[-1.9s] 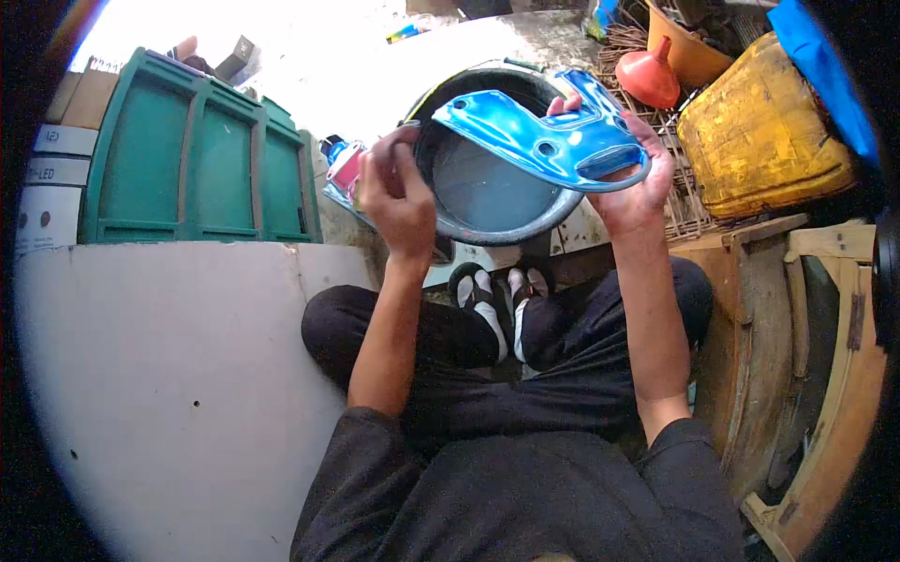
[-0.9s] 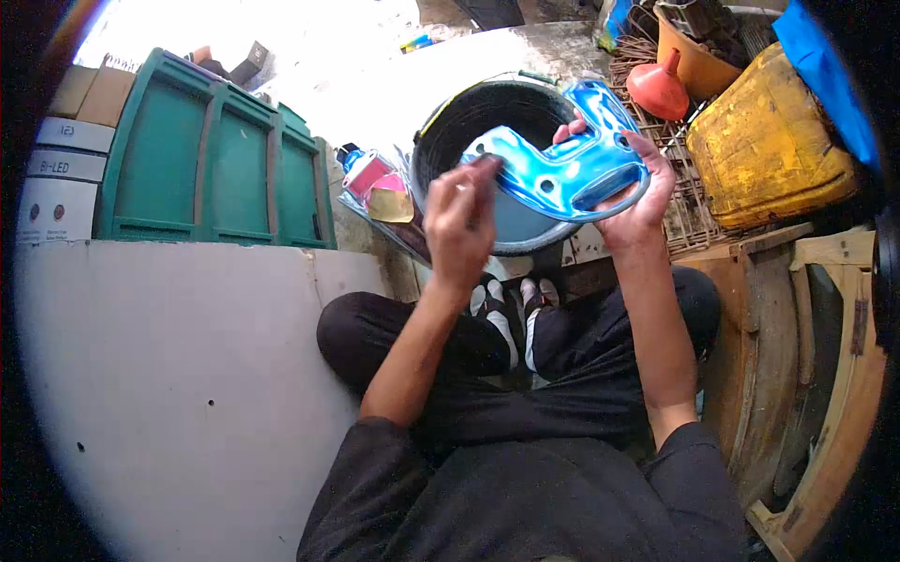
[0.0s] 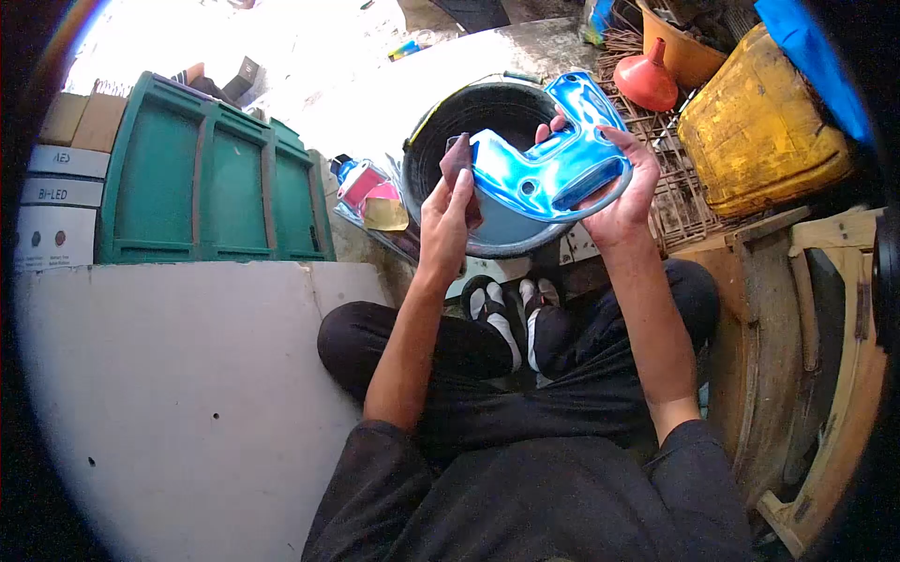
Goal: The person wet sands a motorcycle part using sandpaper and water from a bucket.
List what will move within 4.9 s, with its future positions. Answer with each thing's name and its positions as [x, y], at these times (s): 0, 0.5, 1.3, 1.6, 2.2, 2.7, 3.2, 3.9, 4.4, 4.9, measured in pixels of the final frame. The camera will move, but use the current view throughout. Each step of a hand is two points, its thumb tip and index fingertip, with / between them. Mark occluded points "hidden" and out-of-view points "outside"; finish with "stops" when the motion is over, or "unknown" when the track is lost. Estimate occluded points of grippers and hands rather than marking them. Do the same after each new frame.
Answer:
shiny blue motorcycle part: [557, 166] [559, 167] [539, 166] [541, 165] [534, 167] [546, 158] [527, 174] [533, 171] [534, 169] [549, 157]
dark piece of sandpaper: [457, 157] [492, 176] [496, 164] [499, 165] [470, 150] [516, 176] [456, 149] [461, 155] [466, 155] [514, 177]
left hand: [465, 176]/[471, 160] [496, 203]/[499, 171] [521, 217]/[506, 166] [527, 223]/[506, 166] [502, 196]/[489, 152] [534, 233]/[530, 180] [489, 183]/[469, 145] [491, 188]/[473, 153] [495, 183]/[479, 151] [539, 240]/[537, 186]
right hand: [611, 125]/[568, 111] [614, 124]/[573, 109] [574, 127]/[528, 111] [583, 125]/[535, 107] [593, 126]/[541, 105] [590, 126]/[541, 110] [576, 128]/[534, 111] [580, 126]/[538, 111] [582, 123]/[544, 106] [599, 123]/[555, 104]

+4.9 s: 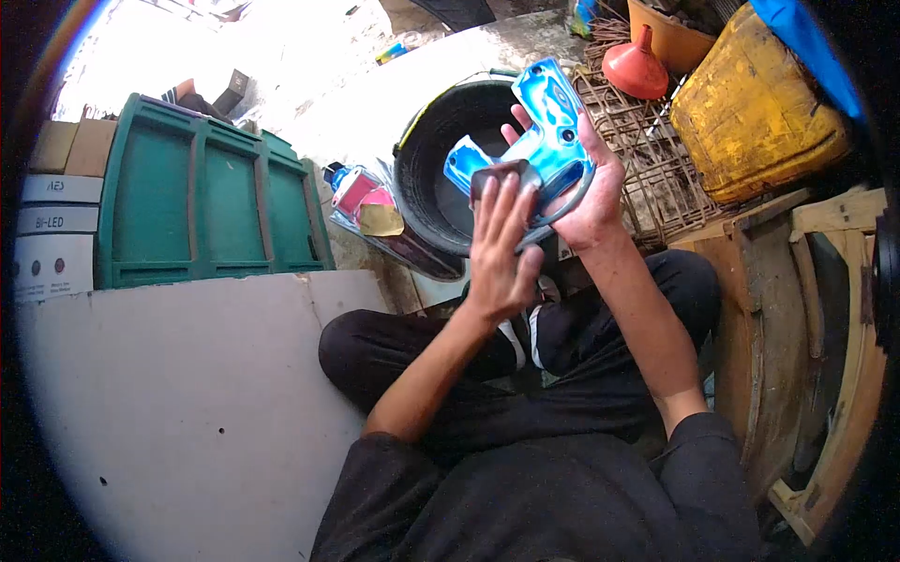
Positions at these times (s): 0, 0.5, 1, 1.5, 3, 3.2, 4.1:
shiny blue motorcycle part: [537, 155] [519, 171] [527, 163] [534, 163] [531, 156] [530, 162] [523, 187]
dark piece of sandpaper: [502, 177] [448, 147] [476, 157] [490, 164] [494, 171] [483, 171] [469, 163]
left hand: [531, 240]/[526, 185] [466, 171]/[460, 140] [502, 202]/[489, 159] [515, 218]/[506, 168] [503, 219]/[517, 178] [489, 207]/[501, 176] [515, 212]/[493, 159]
right hand: [586, 116]/[540, 100] [574, 119]/[528, 103] [573, 117]/[528, 103] [571, 123]/[529, 105] [580, 102]/[534, 94] [614, 85]/[560, 86] [563, 108]/[538, 114]

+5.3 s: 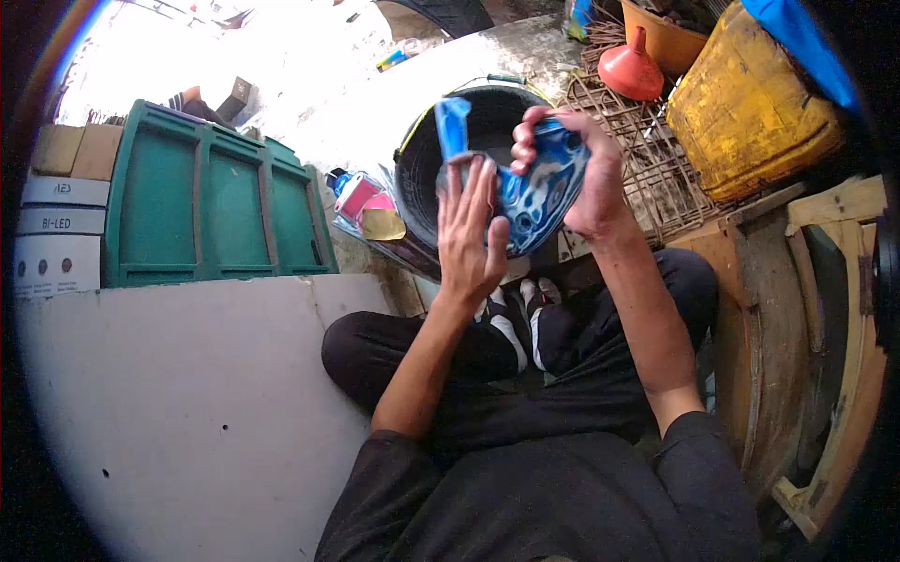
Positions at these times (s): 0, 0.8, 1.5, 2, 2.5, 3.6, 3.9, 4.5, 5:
shiny blue motorcycle part: [516, 194] [515, 193] [509, 196] [508, 197] [515, 191] [514, 191] [512, 182] [508, 177] [512, 184]
dark piece of sandpaper: [465, 171] [459, 175] [450, 162] [453, 165] [463, 183] [473, 194] [478, 202] [469, 188] [485, 198]
left hand: [502, 213]/[483, 162] [507, 214]/[482, 167] [496, 202]/[468, 158] [496, 200]/[472, 156] [502, 219]/[478, 172] [509, 227]/[487, 185] [498, 230]/[498, 203] [496, 208]/[488, 179] [492, 222]/[473, 178]
right hand: [561, 114]/[531, 120] [553, 116]/[519, 120] [542, 121]/[503, 126] [542, 122]/[503, 126] [555, 113]/[518, 116] [557, 114]/[519, 116] [572, 108]/[532, 105] [545, 119]/[494, 117] [547, 118]/[506, 121]

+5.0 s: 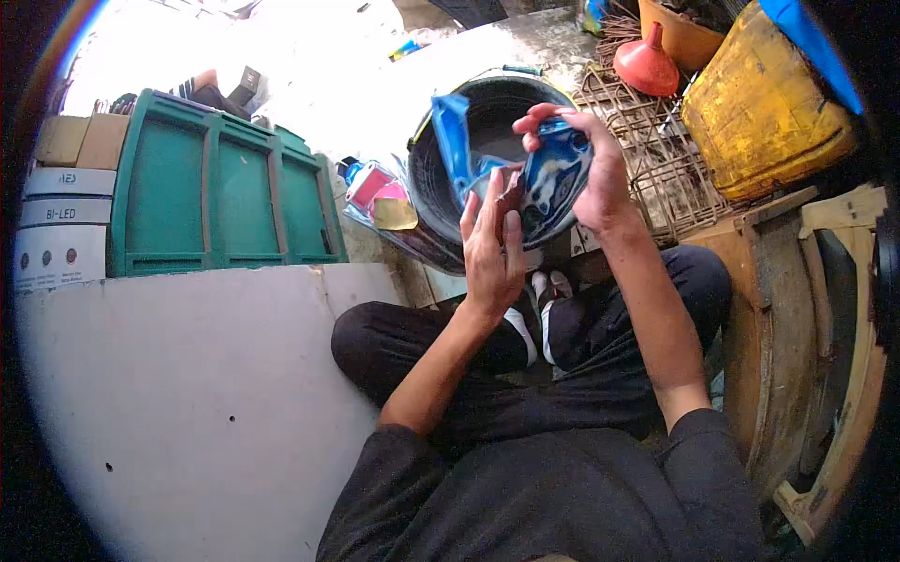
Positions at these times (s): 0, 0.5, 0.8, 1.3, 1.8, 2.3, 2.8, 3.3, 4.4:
shiny blue motorcycle part: [532, 176] [528, 176] [529, 177] [528, 176] [524, 175] [521, 166] [521, 159] [523, 164] [536, 166]
dark piece of sandpaper: [503, 188] [490, 173] [492, 176] [500, 173] [489, 167] [499, 183] [507, 181] [466, 158] [485, 158]
left hand: [510, 213]/[491, 168] [505, 203]/[491, 160] [511, 210]/[496, 166] [507, 202]/[495, 158] [504, 191]/[489, 149] [514, 205]/[499, 162] [540, 216]/[516, 168] [490, 181]/[470, 146] [501, 181]/[499, 150]
right hand: [568, 110]/[527, 111] [555, 117]/[517, 119] [562, 116]/[522, 118] [557, 120]/[518, 118] [550, 120]/[513, 120] [562, 113]/[526, 108] [575, 112]/[541, 102] [588, 115]/[563, 107] [603, 118]/[582, 114]

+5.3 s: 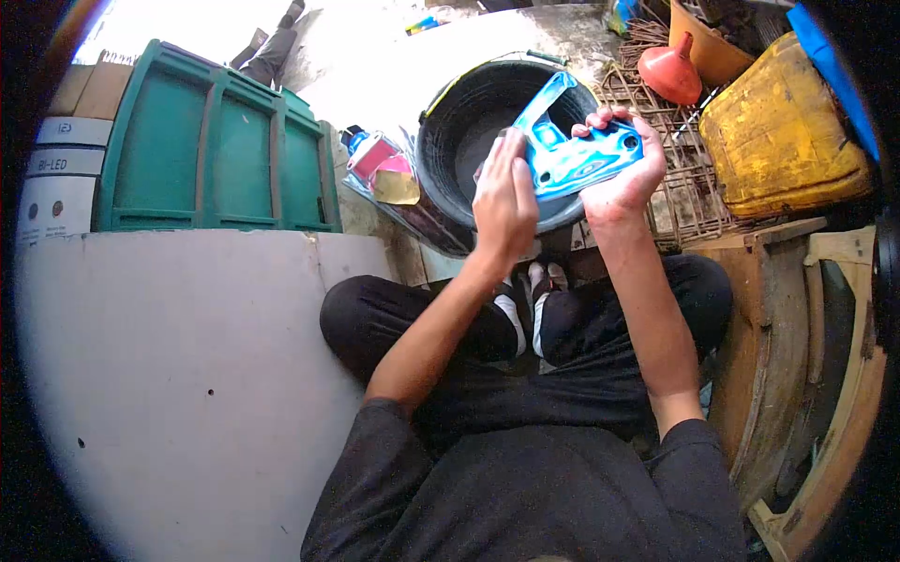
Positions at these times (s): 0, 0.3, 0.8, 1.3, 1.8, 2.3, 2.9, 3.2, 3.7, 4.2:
shiny blue motorcycle part: [561, 152] [559, 153] [553, 156] [554, 146] [549, 162] [545, 166] [545, 161] [549, 163] [539, 164] [549, 162]
dark piece of sandpaper: [508, 143] [515, 151] [501, 140] [535, 166] [518, 151] [495, 147] [491, 139] [499, 132] [475, 134] [489, 128]
left hand: [521, 168]/[519, 138] [534, 184]/[533, 149] [509, 158]/[509, 129] [551, 198]/[553, 155] [536, 177]/[524, 142] [517, 151]/[500, 133] [528, 164]/[504, 127] [527, 163]/[506, 120] [521, 158]/[482, 122] [523, 162]/[497, 118]
right hand: [637, 118]/[618, 114] [633, 118]/[614, 112] [628, 118]/[608, 108] [632, 120]/[612, 110] [607, 118]/[590, 111] [598, 119]/[579, 112] [610, 121]/[585, 106] [615, 117]/[584, 100] [614, 113]/[576, 95] [622, 116]/[590, 99]

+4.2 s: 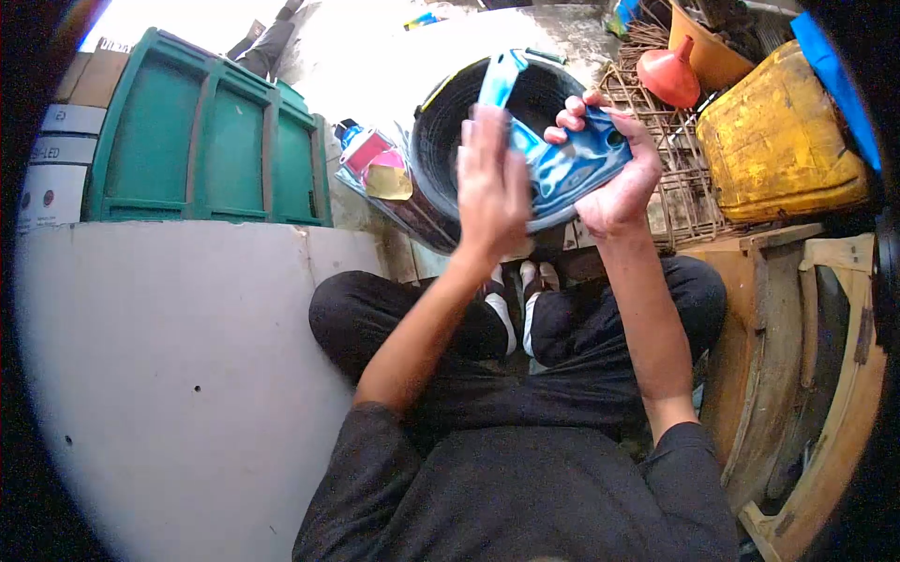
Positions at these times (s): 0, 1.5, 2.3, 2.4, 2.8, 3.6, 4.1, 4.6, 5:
shiny blue motorcycle part: [546, 159] [562, 148] [547, 146] [553, 135] [541, 137] [530, 155] [541, 147] stops
dark piece of sandpaper: [485, 124] [518, 169] [491, 138] [510, 159] [502, 151] [479, 135] [501, 157] [476, 151] [480, 133]
left hand: [519, 158]/[493, 113] [554, 192]/[513, 146] [524, 149]/[493, 128] [545, 177]/[508, 140] [534, 175]/[502, 140] [490, 131]/[475, 121] [534, 168]/[496, 138] [494, 147]/[471, 140] [498, 146]/[480, 121]
right hand: [622, 115]/[590, 97] [636, 123]/[611, 97] [611, 118]/[583, 94] [625, 109]/[598, 85] [617, 111]/[589, 90] [594, 126]/[566, 102] [603, 123]/[574, 96] [609, 114]/[578, 92] [617, 116]/[590, 94]

